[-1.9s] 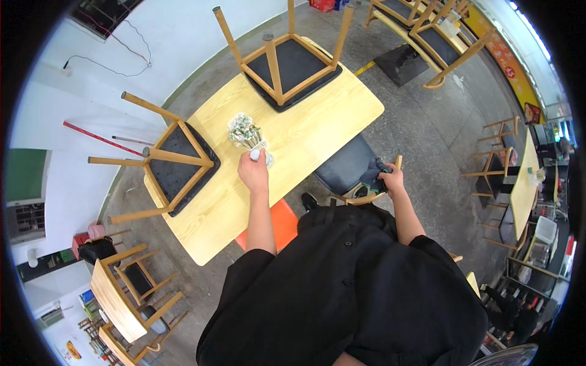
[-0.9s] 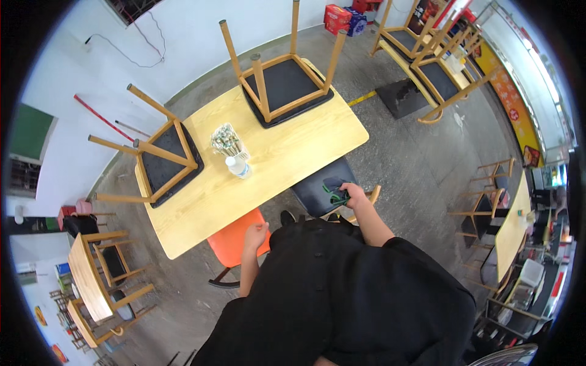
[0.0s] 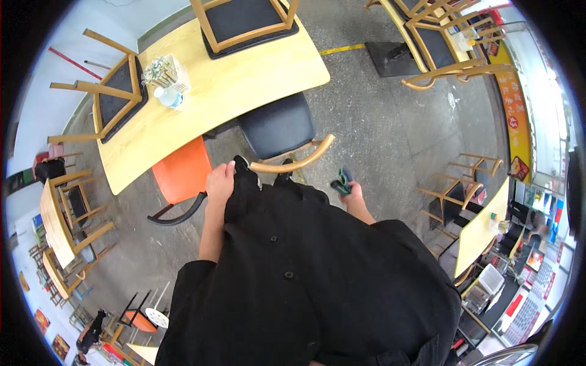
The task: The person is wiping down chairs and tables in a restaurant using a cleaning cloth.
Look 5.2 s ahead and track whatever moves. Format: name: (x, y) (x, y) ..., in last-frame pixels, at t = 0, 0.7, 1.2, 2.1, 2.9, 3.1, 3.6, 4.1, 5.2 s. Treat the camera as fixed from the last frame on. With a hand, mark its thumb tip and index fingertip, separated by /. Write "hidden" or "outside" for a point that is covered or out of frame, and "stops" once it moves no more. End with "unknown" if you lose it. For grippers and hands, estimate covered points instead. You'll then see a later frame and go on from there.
dark gray cloth with green trim: (342, 182) (341, 197) (337, 211) (372, 176) (372, 166) (374, 162) (370, 162) (376, 187) (357, 184)
wooden chair with black seat: (277, 128) (277, 128) (277, 128) (277, 128) (277, 128) (277, 128) (277, 128) (273, 131) (273, 141)
left hand: (233, 164)/(227, 172) (247, 206)/(235, 208) (231, 256)/(237, 246) (303, 207)/(299, 202) (320, 222)/(317, 218) (317, 228)/(315, 221) (328, 239)/(327, 235) (298, 173)/(289, 163) (293, 193)/(285, 186)
right hand: (348, 180)/(344, 181) (344, 199)/(340, 199) (341, 211)/(341, 211) (379, 180)/(377, 179) (379, 165)/(376, 163) (381, 161)/(378, 160) (376, 161)/(373, 159) (382, 186)/(376, 182) (362, 181)/(357, 179)

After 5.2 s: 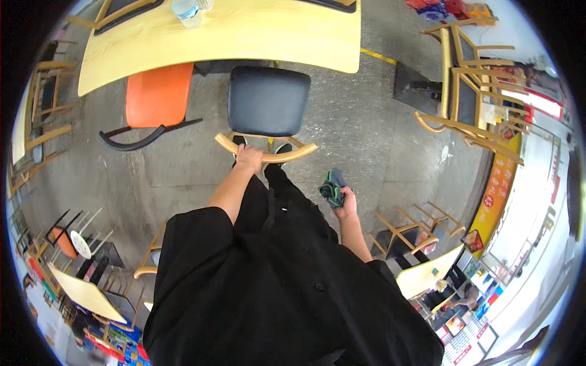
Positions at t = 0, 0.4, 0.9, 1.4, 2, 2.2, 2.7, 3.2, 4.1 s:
dark gray cloth with green trim: (332, 188) (313, 160) (262, 132) (239, 125) (272, 138) (284, 143) (244, 79) (232, 125) (267, 146)
wooden chair with black seat: (268, 103) (263, 111) (264, 109) (275, 110) (277, 108) (271, 112) (270, 113) (271, 112) (262, 119)
left hand: (263, 166)/(258, 155) (258, 181)/(250, 168) (226, 145)/(206, 148) (216, 142)/(222, 148) (220, 141)/(224, 146) (214, 144)/(220, 150) (214, 143)/(220, 150) (214, 144)/(219, 151) (207, 146)/(214, 153)
right hand: (340, 188)/(336, 183) (319, 158)/(317, 152) (265, 129)/(269, 118) (247, 132)/(238, 125) (273, 146)/(272, 145) (282, 148)/(283, 146) (249, 83)/(246, 72) (239, 129)/(230, 127) (274, 151)/(269, 153)

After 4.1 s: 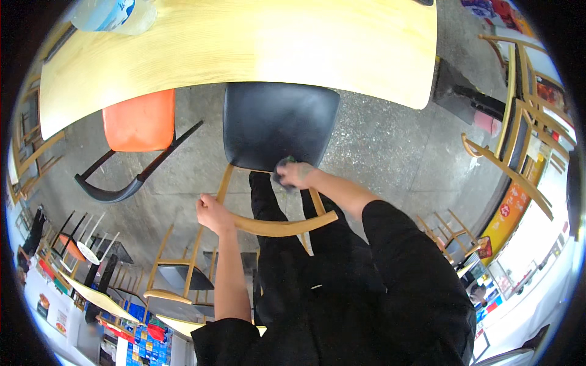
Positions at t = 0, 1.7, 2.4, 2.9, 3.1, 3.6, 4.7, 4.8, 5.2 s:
dark gray cloth with green trim: (284, 173) (293, 88) (319, 87) (317, 154) (330, 175) (302, 110) (250, 124) (250, 140) (270, 104)
left hand: (202, 195)/(212, 199) (211, 188)/(220, 196) (212, 186)/(222, 193) (206, 192)/(217, 199) stops
right hand: (293, 180)/(286, 182) (291, 94)/(302, 82) (323, 87)/(322, 71) (325, 155)/(325, 144) (331, 171)/(326, 162) (301, 116)/(303, 103) (245, 131)/(241, 123) (248, 149)/(244, 143) (275, 107)/(271, 97)

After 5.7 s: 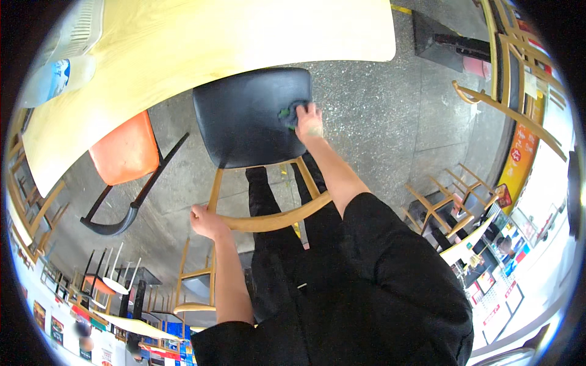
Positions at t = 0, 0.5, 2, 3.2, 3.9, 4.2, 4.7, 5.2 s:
dark gray cloth with green trim: (293, 115) (324, 128) (283, 206) (235, 168) (347, 132) (258, 120) (310, 133) (290, 147)
wooden chair with black seat: (255, 118) (255, 118) (239, 137) (243, 125) (254, 120) stops
left hand: (195, 205)/(206, 206) (194, 205)/(205, 205) (197, 198)/(206, 199) (234, 209)/(223, 218) (236, 208)/(223, 215) (233, 210)/(232, 219) (228, 208)/(232, 218) (231, 199)/(235, 209)
right hand: (300, 121)/(297, 110) (328, 132)/(331, 119) (290, 224)/(275, 211) (239, 171)/(227, 168) (320, 139)/(320, 131) (260, 128)/(257, 112) (307, 138)/(305, 132) (291, 155)/(290, 132)

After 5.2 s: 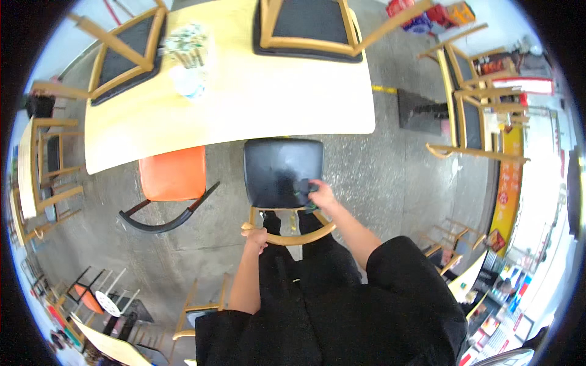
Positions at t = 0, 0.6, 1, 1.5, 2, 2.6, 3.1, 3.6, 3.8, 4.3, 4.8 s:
dark gray cloth with green trim: (306, 193) (192, 137) stops
wooden chair with black seat: (283, 174) (273, 182) (273, 181) (300, 177) (331, 187) (373, 220) (372, 237) (327, 308) (333, 333) (383, 275) (442, 228)
left hand: (261, 228)/(262, 237) (258, 224)/(253, 228) (262, 217)/(258, 214) (297, 223)/(296, 222) (200, 262)/(203, 264) (271, 278)/(265, 279) (275, 281)/(272, 283) (269, 283)/(271, 281) (255, 315)/(261, 299) (271, 347)/(278, 344) (452, 313)/(437, 323)
right hand: (309, 194)/(308, 180) (213, 142)/(205, 113) (281, 246)/(282, 227) (297, 221)/(300, 214) (339, 205)/(345, 204) (387, 245)/(389, 245) (392, 261)/(396, 258) (398, 299)/(401, 295) (428, 300)/(429, 298) (434, 259)/(431, 263) (423, 236)/(419, 238)

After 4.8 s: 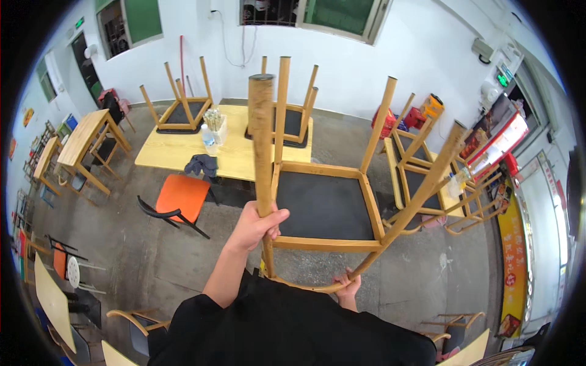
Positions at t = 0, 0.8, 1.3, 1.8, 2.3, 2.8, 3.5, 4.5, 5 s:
wooden chair with black seat: (322, 207) (319, 185) (298, 178) (276, 165) (274, 162) (263, 156) (263, 158) (264, 158) (266, 163)
left hand: (284, 211)/(271, 221) (304, 220)/(295, 216) (273, 198)/(263, 196) (262, 178)/(259, 179) (263, 173)/(258, 174) (240, 164)/(236, 168) (237, 180)/(235, 182) (240, 179)/(238, 180) (242, 187)/(236, 184)
right hand: (356, 271)/(348, 270) (333, 241)/(321, 237) (340, 250)/(330, 245) (363, 228)/(345, 216) (346, 213)/(323, 203) (319, 181)/(301, 184) (303, 172)/(295, 178) (304, 174)/(296, 178) (312, 179)/(306, 182)

